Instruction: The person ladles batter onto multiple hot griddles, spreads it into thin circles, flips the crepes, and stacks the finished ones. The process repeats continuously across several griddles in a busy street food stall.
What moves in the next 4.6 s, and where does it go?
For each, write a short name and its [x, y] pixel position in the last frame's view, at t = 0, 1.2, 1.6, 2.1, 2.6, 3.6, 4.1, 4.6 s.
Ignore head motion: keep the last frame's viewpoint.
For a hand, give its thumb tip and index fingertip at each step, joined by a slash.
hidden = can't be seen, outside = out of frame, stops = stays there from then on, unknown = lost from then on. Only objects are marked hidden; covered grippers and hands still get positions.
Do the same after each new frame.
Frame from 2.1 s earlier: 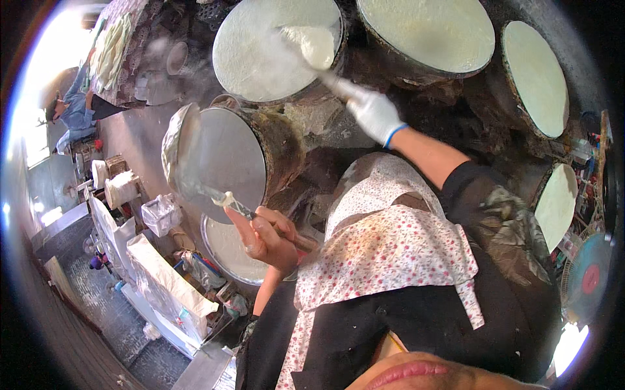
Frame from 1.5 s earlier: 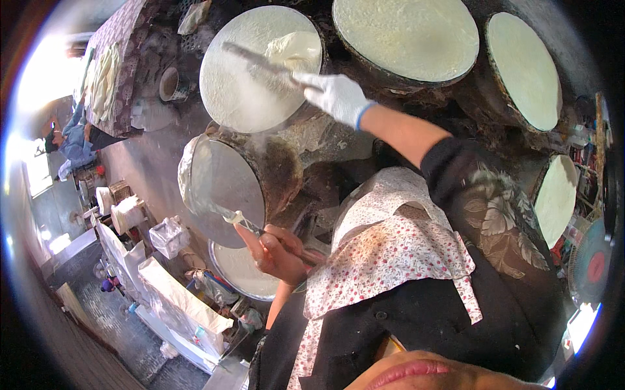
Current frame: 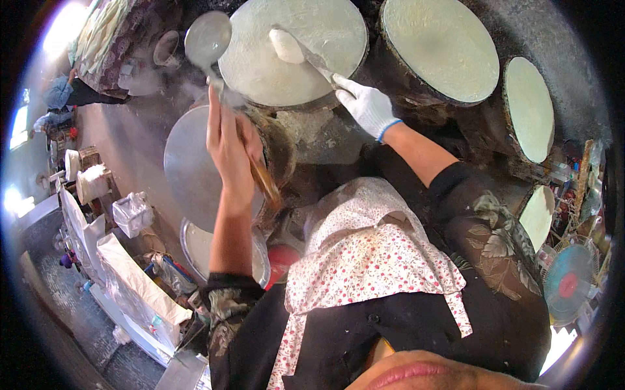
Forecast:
metal ladle with wooden handle: [223, 97] [219, 174] [199, 219] [235, 161] [193, 153] [208, 265] [208, 266] [213, 269]
long flat spreading spatula: [314, 61] [360, 60] [337, 86] [296, 145] [261, 153] [252, 141] [207, 159] [217, 138]
left hand: [231, 113]/[215, 90] [211, 179]/[212, 199] [194, 223]/[196, 235] [233, 167]/[229, 151] [195, 159]/[181, 145] [226, 277]/[207, 267] [230, 282]/[211, 271] [237, 282]/[217, 272]
right hand: [342, 91]/[341, 79] [372, 104]/[372, 89] [355, 128]/[357, 110] [315, 179]/[315, 155] [282, 190]/[285, 169] [260, 166]/[258, 146] [242, 173]/[233, 160] [242, 159]/[231, 147]

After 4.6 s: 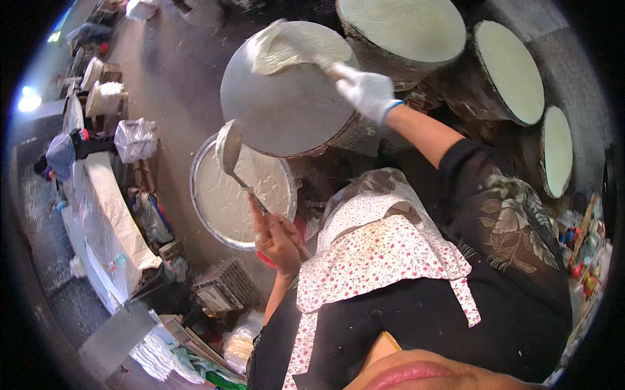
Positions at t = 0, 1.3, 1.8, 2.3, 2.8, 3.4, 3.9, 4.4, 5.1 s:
metal ladle with wooden handle: [247, 189] [278, 194] [289, 200] [287, 203] [244, 178] [277, 186] [179, 254] [211, 264] [251, 243]
long flat spreading spatula: [314, 56] [267, 85] [275, 100] [277, 64] [262, 106] [306, 117] [260, 144] [292, 131] [322, 128]
left hand: [272, 214]/[250, 195] [308, 215]/[283, 202] [317, 216]/[290, 205] [312, 218]/[289, 208] [264, 189]/[243, 180] [300, 201]/[282, 190] [217, 279]/[179, 253] [232, 281]/[210, 263] [268, 267]/[248, 248]
right hand: [331, 85]/[322, 71] [312, 90]/[298, 85] [318, 95]/[307, 94] [310, 70]/[303, 64] [308, 95]/[296, 93] [359, 104]/[344, 99] [301, 174]/[283, 152] [302, 173]/[298, 148] [341, 168]/[336, 147]

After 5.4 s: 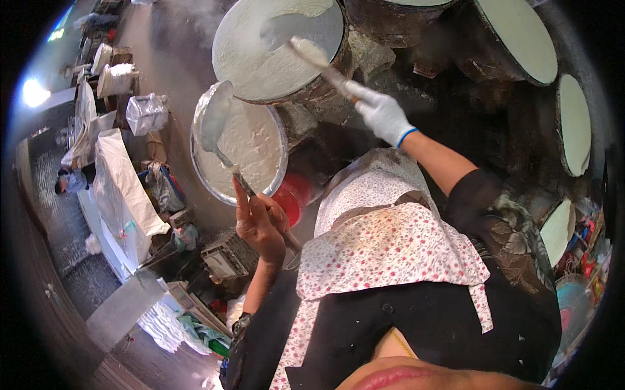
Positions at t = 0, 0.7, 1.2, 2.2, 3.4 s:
metal ladle with wooden handle: [235, 171] [247, 158] [258, 143] [238, 175] [209, 118]
long flat spreading spatula: [324, 68] [335, 55] [312, 20] [318, 27] [284, 59]
left hand: [255, 198]/[231, 174] [270, 187]/[244, 163] [282, 176]/[256, 151] [257, 202]/[237, 181] [220, 137]/[211, 122]
right hand: [344, 101]/[334, 80] [364, 83]/[353, 62] [350, 60]/[342, 50] [339, 49]/[340, 37] [322, 75]/[318, 66]

